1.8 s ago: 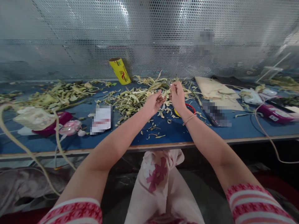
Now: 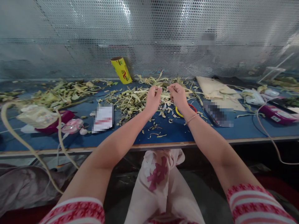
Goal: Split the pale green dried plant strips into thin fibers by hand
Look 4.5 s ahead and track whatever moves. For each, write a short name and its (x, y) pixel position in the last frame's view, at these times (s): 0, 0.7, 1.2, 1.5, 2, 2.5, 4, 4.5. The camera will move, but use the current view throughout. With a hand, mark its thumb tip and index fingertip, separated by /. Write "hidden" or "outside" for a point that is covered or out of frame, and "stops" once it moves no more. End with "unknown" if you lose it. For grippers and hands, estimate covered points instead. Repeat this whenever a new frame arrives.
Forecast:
pale green dried plant strip: (164, 89) (157, 91) (162, 91) (164, 91) (163, 92) (162, 90) (164, 90) (155, 88)
left hand: (162, 86)/(160, 92) (156, 82)/(156, 90) (163, 86)/(160, 93) (165, 89)/(164, 93) (163, 89)/(162, 93) (163, 86)/(159, 93) (163, 87)/(159, 93) (160, 85)/(155, 91)
right hand: (166, 85)/(169, 90) (160, 90)/(163, 95) (162, 89)/(164, 95) (163, 87)/(167, 95) (162, 89)/(165, 93) (162, 88)/(164, 92) (164, 87)/(169, 91) (220, 110)/(219, 111)

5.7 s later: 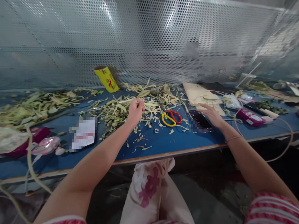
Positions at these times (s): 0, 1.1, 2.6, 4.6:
pale green dried plant strip: (141, 103) (144, 105) (151, 111) (155, 115)
left hand: (146, 99)/(142, 104) (149, 99)/(145, 106) (155, 111)/(152, 112) (157, 114)/(153, 116)

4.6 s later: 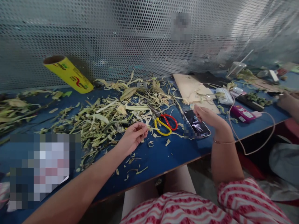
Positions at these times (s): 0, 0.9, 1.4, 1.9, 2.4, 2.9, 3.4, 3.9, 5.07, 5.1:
pale green dried plant strip: (147, 128) (146, 127) (138, 122) (139, 122) stops
left hand: (149, 127)/(145, 128) (147, 126)/(143, 125) (142, 125)/(135, 122) (144, 123)/(140, 124) stops
right hand: (193, 104)/(197, 115) (169, 115)/(172, 122) (140, 119)/(137, 120) (140, 122)/(141, 126) (172, 120)/(179, 125) (162, 131)/(172, 138) (165, 127)/(174, 134) (168, 125)/(176, 131) (164, 126)/(174, 133) (162, 127)/(171, 133)

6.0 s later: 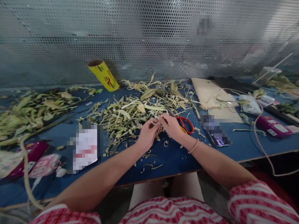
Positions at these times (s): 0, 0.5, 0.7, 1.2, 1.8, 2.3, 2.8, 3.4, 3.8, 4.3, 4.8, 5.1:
right hand: (159, 117)/(163, 123) (170, 123)/(169, 123) (212, 133)/(220, 122) (226, 139)/(227, 129) (231, 138)/(227, 131) (222, 132)/(219, 127) (213, 129)/(220, 121) (219, 131)/(221, 123) (229, 139)/(228, 125) (225, 135)/(223, 125) (214, 133)/(219, 125) (209, 123)/(208, 119)

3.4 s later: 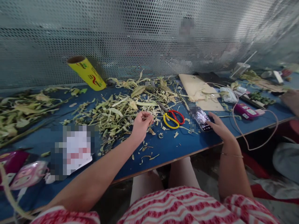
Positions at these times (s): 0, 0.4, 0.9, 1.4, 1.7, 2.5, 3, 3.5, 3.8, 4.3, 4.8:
pale green dried plant strip: (147, 116) (147, 117) (147, 117) (148, 117) (147, 116) (148, 112) (150, 111) (152, 112) (153, 111) stops
left hand: (153, 115)/(149, 115) (154, 115)/(149, 115) (154, 115)/(149, 116) (154, 115)/(149, 116) (153, 114)/(148, 115) (150, 113)/(143, 112) (151, 111)/(149, 112) (154, 113)/(155, 114) (151, 113)/(150, 112) (154, 114)/(153, 112) (155, 113)/(153, 115)
right hand: (205, 120)/(206, 112) (213, 125)/(212, 113) (210, 122)/(208, 114) (201, 122)/(205, 115) (197, 112)/(196, 109) (149, 108)/(153, 113) (151, 106)/(154, 112) (150, 106)/(153, 111) (151, 105)/(153, 109) (149, 108)/(153, 113) (149, 107)/(153, 113)

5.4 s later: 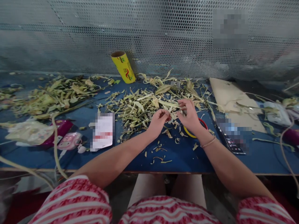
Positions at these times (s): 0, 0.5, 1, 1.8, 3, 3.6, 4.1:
right hand: (177, 111)/(176, 103) (173, 115)/(169, 116) (174, 113)/(172, 114) (171, 115)/(171, 113) (172, 111)/(171, 112) (171, 113)/(168, 114) (169, 114)/(169, 114)

